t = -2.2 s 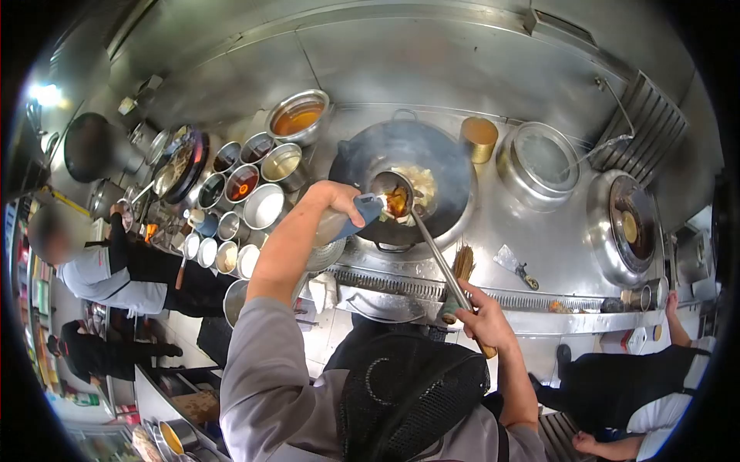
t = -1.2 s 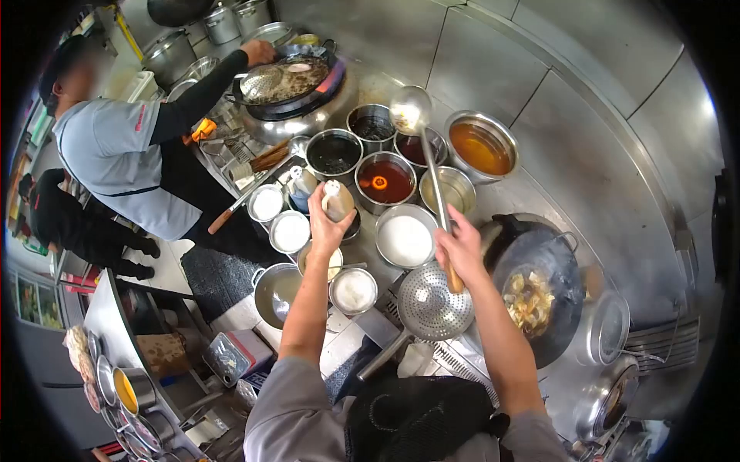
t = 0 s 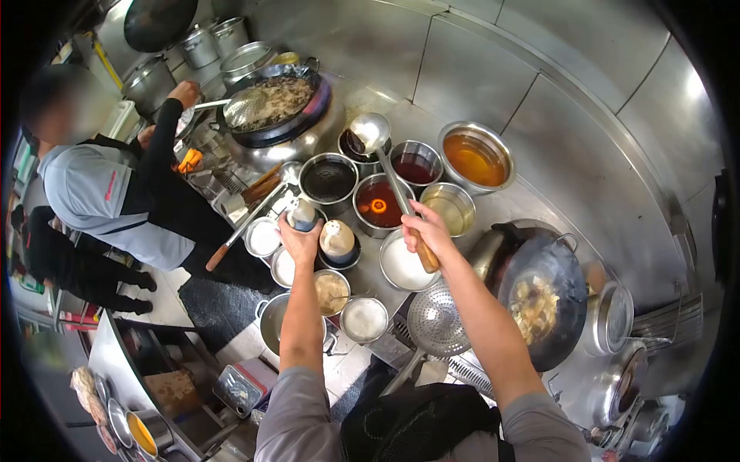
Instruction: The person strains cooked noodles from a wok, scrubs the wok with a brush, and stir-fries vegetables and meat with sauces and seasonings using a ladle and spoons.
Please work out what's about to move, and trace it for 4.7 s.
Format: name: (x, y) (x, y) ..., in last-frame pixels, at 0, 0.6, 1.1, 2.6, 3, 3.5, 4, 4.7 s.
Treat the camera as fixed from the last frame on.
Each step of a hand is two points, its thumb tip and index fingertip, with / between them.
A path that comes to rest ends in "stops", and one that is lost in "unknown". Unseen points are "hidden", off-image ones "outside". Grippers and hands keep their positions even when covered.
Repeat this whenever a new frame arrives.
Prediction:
long steel ladle with wooden handle: (395, 188) (559, 349) (555, 381) (566, 354) (541, 354) (579, 410) (567, 358) (570, 374)
dark soy sauce squeeze bottle: (302, 216) (299, 230) (505, 324) (285, 224) (293, 214) (303, 223) stops
left hand: (321, 218)/(284, 209) (307, 236)/(280, 201) (528, 335)/(515, 311) (302, 208)/(265, 200) (313, 213)/(281, 204) (441, 334)/(436, 316) (524, 395)/(542, 375) (562, 429)/(566, 427)
right hand: (406, 216)/(407, 199) (544, 391)/(558, 372) (544, 427)/(553, 408) (548, 394)/(560, 381) (544, 403)/(551, 380) (583, 455)/(593, 432) (552, 383)/(565, 369) (558, 409)/(569, 395)

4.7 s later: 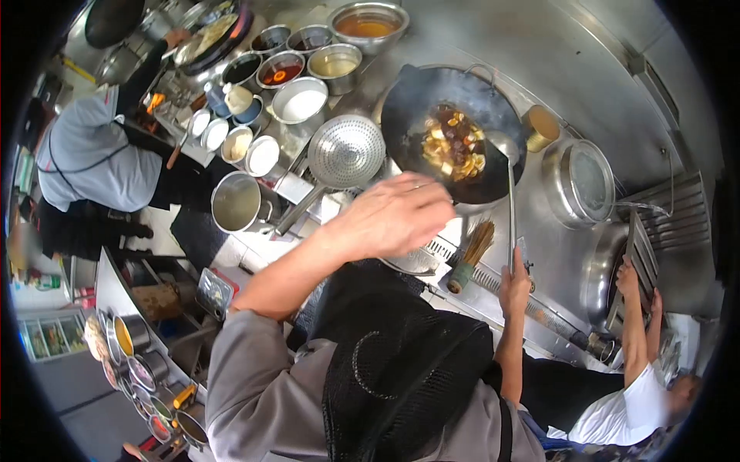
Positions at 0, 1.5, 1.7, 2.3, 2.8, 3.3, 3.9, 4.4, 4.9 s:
long steel ladle with wooden handle: (511, 214) (137, 233) (135, 237) (136, 205) (136, 190) (143, 187) (148, 185) (146, 194) (140, 200)
small metal seasoning spoon: hidden (245, 146) (235, 138) (248, 144) (258, 125) (278, 149) (298, 151) (271, 144) (275, 151)
left hand: (437, 225)/(437, 216) (115, 230)/(125, 240) (116, 235)/(125, 245) (116, 207)/(122, 215) (120, 187)/(127, 198) (122, 188)/(129, 197) (126, 185)/(131, 195) (121, 196)/(129, 208) (117, 203)/(124, 215)
right hand: (508, 267)/(518, 246) (255, 122)/(262, 124) (232, 126)/(238, 127) (255, 126)/(259, 131) (269, 108)/(270, 112) (284, 132)/(285, 138) (315, 138)/(313, 142) (283, 129)/(284, 133) (284, 138)/(284, 142)

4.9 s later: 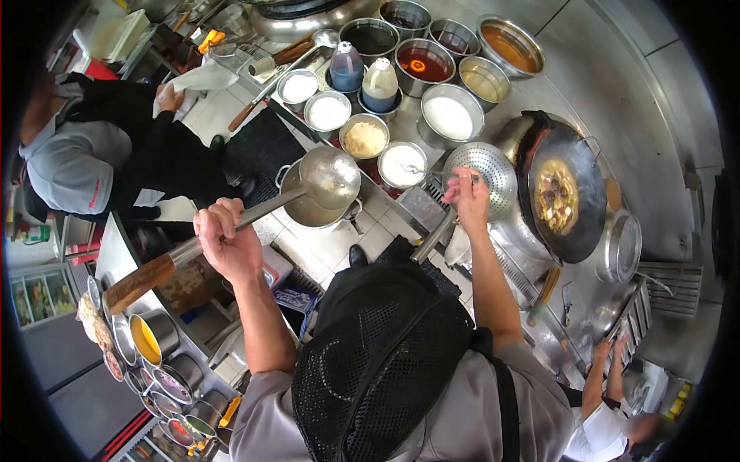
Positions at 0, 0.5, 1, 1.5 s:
long steel ladle with wooden handle: (257, 211) (263, 188) (215, 228) (204, 191)
small metal seasoning spoon: (436, 172) (429, 144) (346, 101) (357, 113)
left hand: (204, 212)/(216, 233) (231, 173)/(241, 193) (177, 232)/(189, 246) (170, 191)/(182, 207)
right hand: (464, 168)/(454, 167) (469, 143)/(459, 140) (355, 86)/(354, 91) (379, 104)/(374, 107)

